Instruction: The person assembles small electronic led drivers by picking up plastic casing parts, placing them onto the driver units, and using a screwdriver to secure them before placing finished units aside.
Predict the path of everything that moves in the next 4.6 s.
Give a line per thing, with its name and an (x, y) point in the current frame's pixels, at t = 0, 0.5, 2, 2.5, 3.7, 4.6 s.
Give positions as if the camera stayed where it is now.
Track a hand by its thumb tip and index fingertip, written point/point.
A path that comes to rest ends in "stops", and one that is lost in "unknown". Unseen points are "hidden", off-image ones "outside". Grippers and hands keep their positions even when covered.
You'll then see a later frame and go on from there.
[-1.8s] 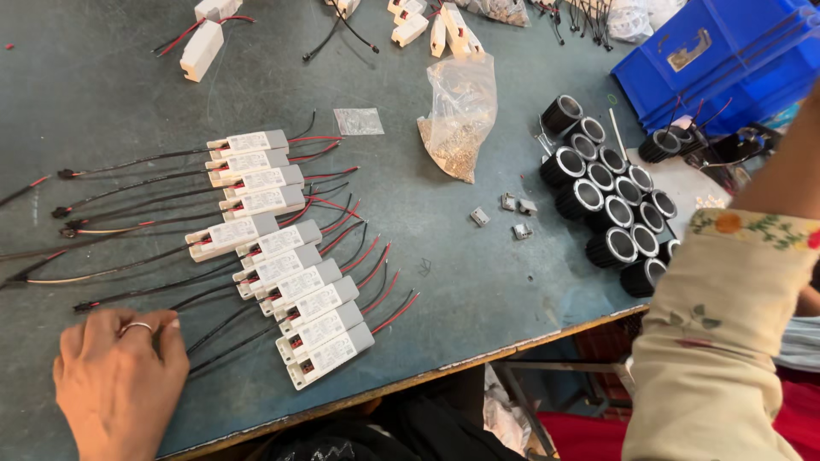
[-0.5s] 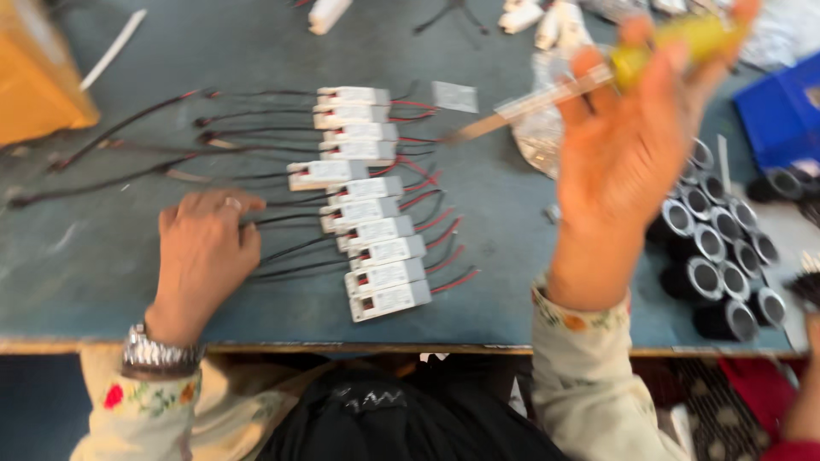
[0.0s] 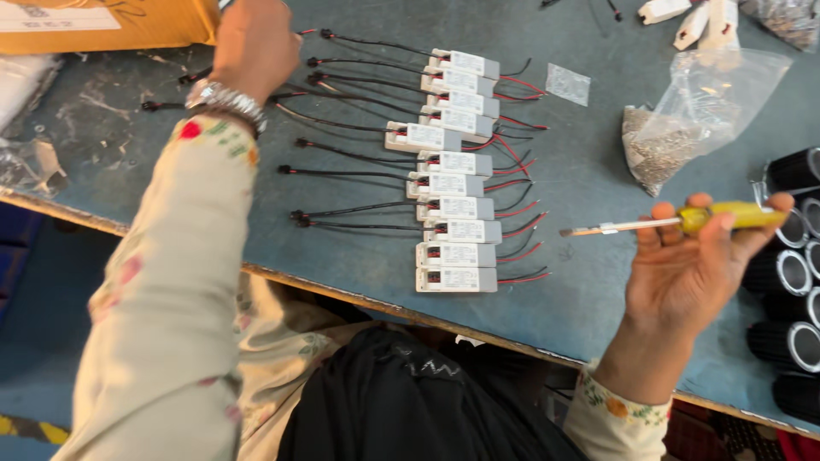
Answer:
yellow-handled screwdriver: (679, 222) (662, 242) (546, 248) (515, 243) (479, 246) (512, 252)
black connector cable: hidden hidden (325, 260) (321, 259) (320, 264) (377, 256)
left hand: (291, 37)/(282, 31) (363, 56)/(361, 60) (396, 259)/(387, 266) (396, 263)/(390, 266) (395, 265)/(395, 263) (235, 94)/(226, 83)
right hand: (724, 223)/(771, 209) (705, 242)/(742, 228) (548, 252)/(658, 232) (500, 247)/(588, 223) (465, 250)/(508, 227) (501, 254)/(575, 238)

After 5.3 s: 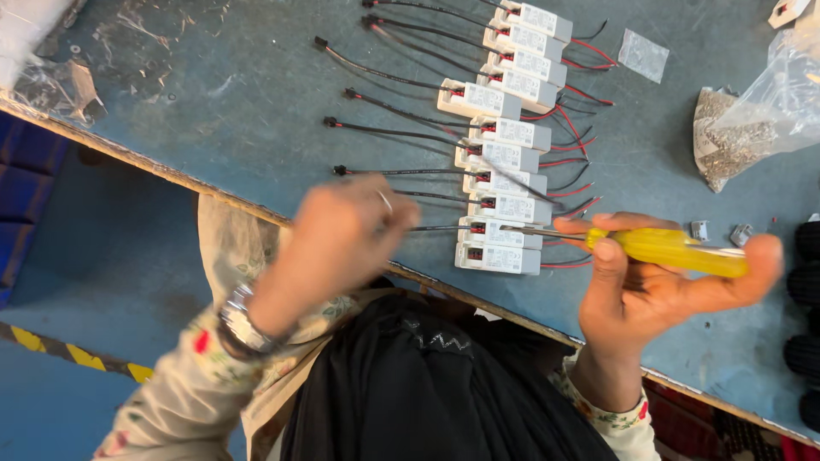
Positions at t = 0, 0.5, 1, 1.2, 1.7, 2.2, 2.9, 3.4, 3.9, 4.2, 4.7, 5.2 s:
yellow-handled screwdriver: (612, 242) (611, 252) (588, 264) (566, 263) (557, 262) (553, 273) (569, 279) (580, 301) (579, 310) (764, 284) (610, 267) (686, 274)
white LED driver: (498, 259) (498, 259) (498, 259) (498, 259) (498, 259) (498, 259) (498, 259) (498, 259) (498, 259) (498, 259) (494, 283) (510, 254)
black connector cable: (384, 167) (442, 251) (441, 252) (441, 252) (441, 254) (442, 255) hidden hidden hidden (340, 266) (359, 266) (373, 245)
black connector cable: (500, 173) (524, 211) (524, 211) (524, 211) (524, 211) (524, 211) (524, 211) (524, 211) (524, 211) (524, 211) (587, 213) (642, 215)
left hand: (406, 216)/(403, 210) (431, 255)/(422, 254) (422, 256)/(408, 261) (416, 261)/(409, 261) (414, 259)/(407, 261) (420, 257)/(409, 259) (440, 263)/(427, 265) (441, 265)/(431, 262) (447, 275)/(431, 275) (458, 303)/(459, 269) (466, 302)/(470, 288) (488, 282)/(495, 259)
right hand: (601, 248)/(744, 255) (606, 258)/(758, 274) (577, 269)/(713, 272) (555, 259)/(673, 258) (545, 262)/(647, 259) (539, 275)/(568, 257) (551, 277)/(616, 264) (564, 291)/(645, 299) (564, 302)/(655, 309) (640, 234)/(687, 218) (608, 257)/(606, 234) (656, 251)/(681, 221)

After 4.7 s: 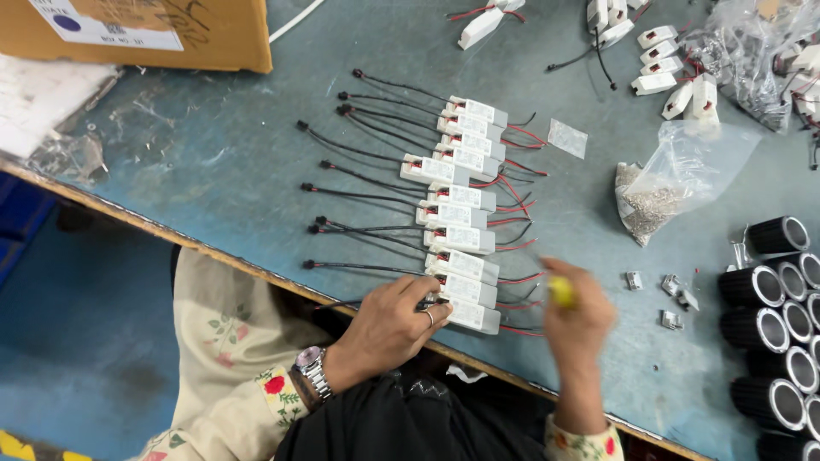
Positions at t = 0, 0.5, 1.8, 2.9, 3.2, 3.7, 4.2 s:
yellow-handled screwdriver: (560, 292) (625, 301) (594, 278) stops
white LED driver: (466, 315) (478, 287) (472, 286) stops
small grey plastic cap: (633, 280) hidden hidden (566, 295) (532, 326) (520, 313) (459, 285)
black connector cable: (346, 303) (358, 283) (375, 303) (375, 303) hidden hidden hidden
black connector cable: (537, 252) (583, 255) (592, 250) stops
left hand: (442, 323)/(445, 310) (459, 302)/(464, 283) (429, 167)/(436, 147) (453, 225)/(449, 217) (432, 295)/(433, 274) (420, 290)/(426, 280) (416, 293)/(417, 289)
right hand: (557, 283)/(551, 262) (598, 281)/(612, 255) (632, 71)/(639, 44) (569, 299)/(559, 281) (533, 332)/(524, 313) (511, 325)/(521, 289) (451, 299)/(447, 270)

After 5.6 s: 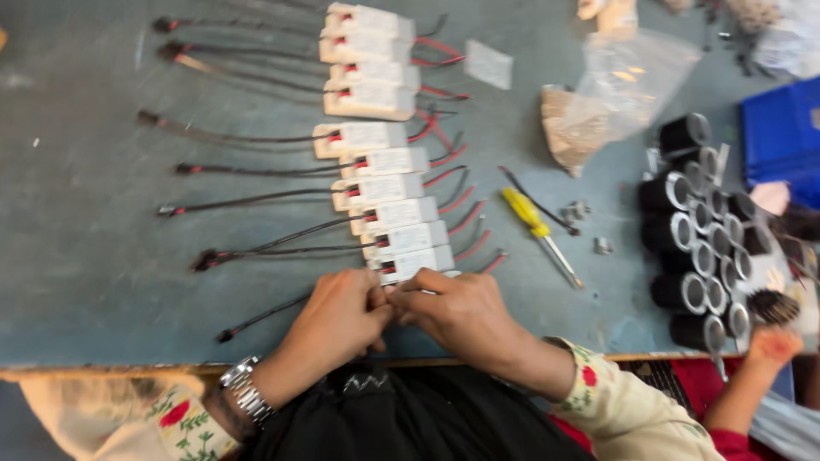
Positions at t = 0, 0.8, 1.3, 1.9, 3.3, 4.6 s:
yellow-handled screwdriver: (542, 236) (549, 233) (586, 256) (540, 354) hidden (532, 266)
white LED driver: hidden (421, 298) (421, 291) (426, 292) (439, 316) (439, 316)
small grey plastic cap: hidden (401, 304) (401, 298) (406, 300) (420, 320) (420, 320)
small grey plastic cap: (569, 213) (569, 213) (569, 213) (569, 213) hidden (391, 284)
black connector cable: (279, 309) (279, 309) (279, 309) (279, 309) (279, 309) (255, 318)
left hand: (390, 307)/(379, 320) (395, 319)/(381, 302) (392, 333)/(389, 287) (381, 319)/(386, 294) (387, 326)/(386, 313) (370, 298)/(369, 291)
right hand: (405, 320)/(395, 300) (580, 273)/(586, 266) (679, 231)/(653, 229) (621, 412)/(561, 363) (548, 235)/(531, 232) (401, 304)/(405, 295)

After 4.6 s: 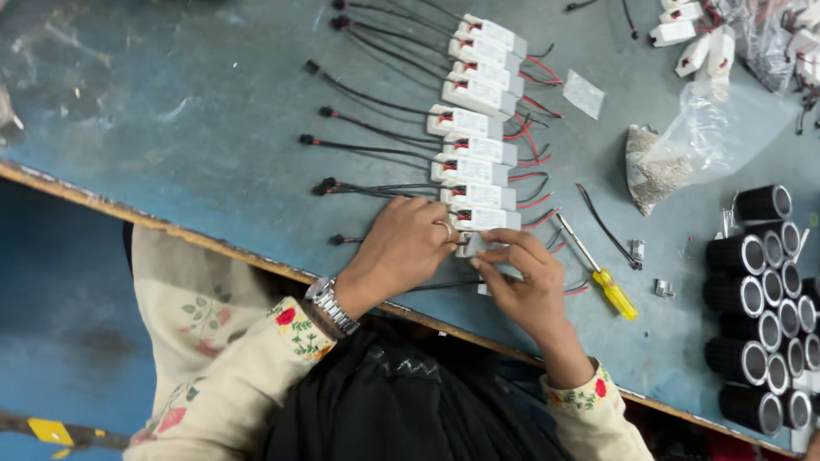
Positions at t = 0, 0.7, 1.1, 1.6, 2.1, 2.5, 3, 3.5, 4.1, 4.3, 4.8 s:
yellow-handled screwdriver: (598, 270) (598, 270) (598, 270) (598, 270) (598, 270) (598, 270) (598, 270) (594, 264) (675, 282) (562, 224) (595, 256)
white LED driver: (493, 243) (486, 253) (486, 256) (490, 257) (491, 253) (492, 249) (493, 246) (511, 256) (500, 255) (488, 252) (490, 256)
black connector cable: (356, 239) (355, 240) (356, 241) hidden hidden hidden (416, 277) hidden hidden hidden hidden
left hand: (453, 248)/(452, 244) (452, 254)/(444, 253) (450, 255)/(442, 257) (464, 263)/(447, 252) (456, 258)/(440, 266) (458, 264)/(441, 273) (466, 250)/(437, 249) (473, 277)/(463, 244) (459, 260)/(457, 252) (458, 260)/(458, 251) (451, 262)/(450, 253)
right hand: (477, 262)/(484, 252) (475, 270)/(473, 240) (476, 269)/(471, 245) (470, 265)/(466, 246) (480, 263)/(473, 246) (470, 269)/(466, 247) (686, 277)/(704, 266) (598, 266)/(610, 256) (656, 281)/(607, 283) (565, 216)/(538, 239) (603, 240)/(556, 259)

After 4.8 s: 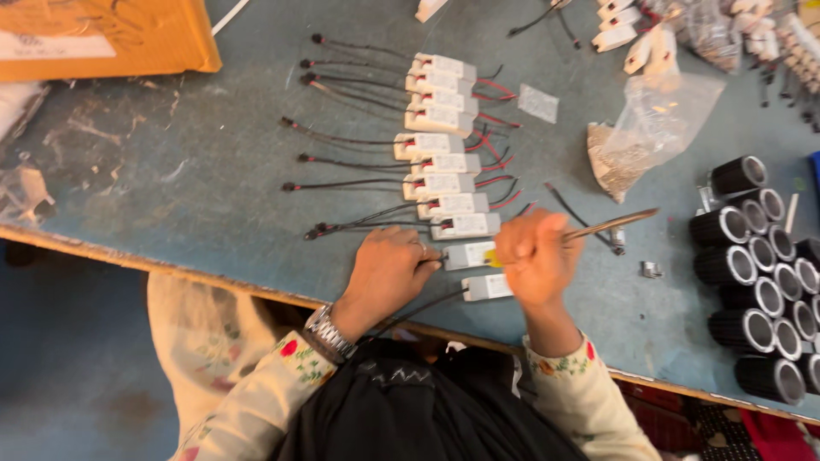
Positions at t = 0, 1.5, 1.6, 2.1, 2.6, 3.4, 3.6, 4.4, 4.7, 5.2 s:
yellow-handled screwdriver: (564, 237) (550, 204) (550, 204) (550, 204) (550, 204) (550, 204) (550, 204) (550, 204) (546, 200) (659, 188)
white LED driver: (465, 227) (469, 233) (466, 231) (467, 235) (473, 231) (464, 239) (465, 239) (469, 237) (471, 237) (484, 233)
small grey plastic cap: (618, 238) hidden (452, 235) (455, 233) (459, 232) hidden hidden hidden (447, 238) (462, 236)
left hand: (436, 267)/(434, 260) (445, 240)/(441, 235) (444, 243)/(439, 238) (440, 235)/(434, 234) (430, 233)/(429, 235) (443, 238)/(424, 251) (442, 234)/(423, 252) (445, 242)/(414, 251) (446, 240)/(423, 242) (436, 242)/(432, 238)
right hand: (560, 219)/(526, 245) (474, 235)/(477, 226) (468, 245)/(472, 233) (477, 245)/(479, 212) (455, 247)/(453, 218) (449, 248)/(444, 230) (449, 243)/(444, 228) (483, 241)/(472, 221) (549, 205)/(556, 195) (683, 165)/(610, 197)

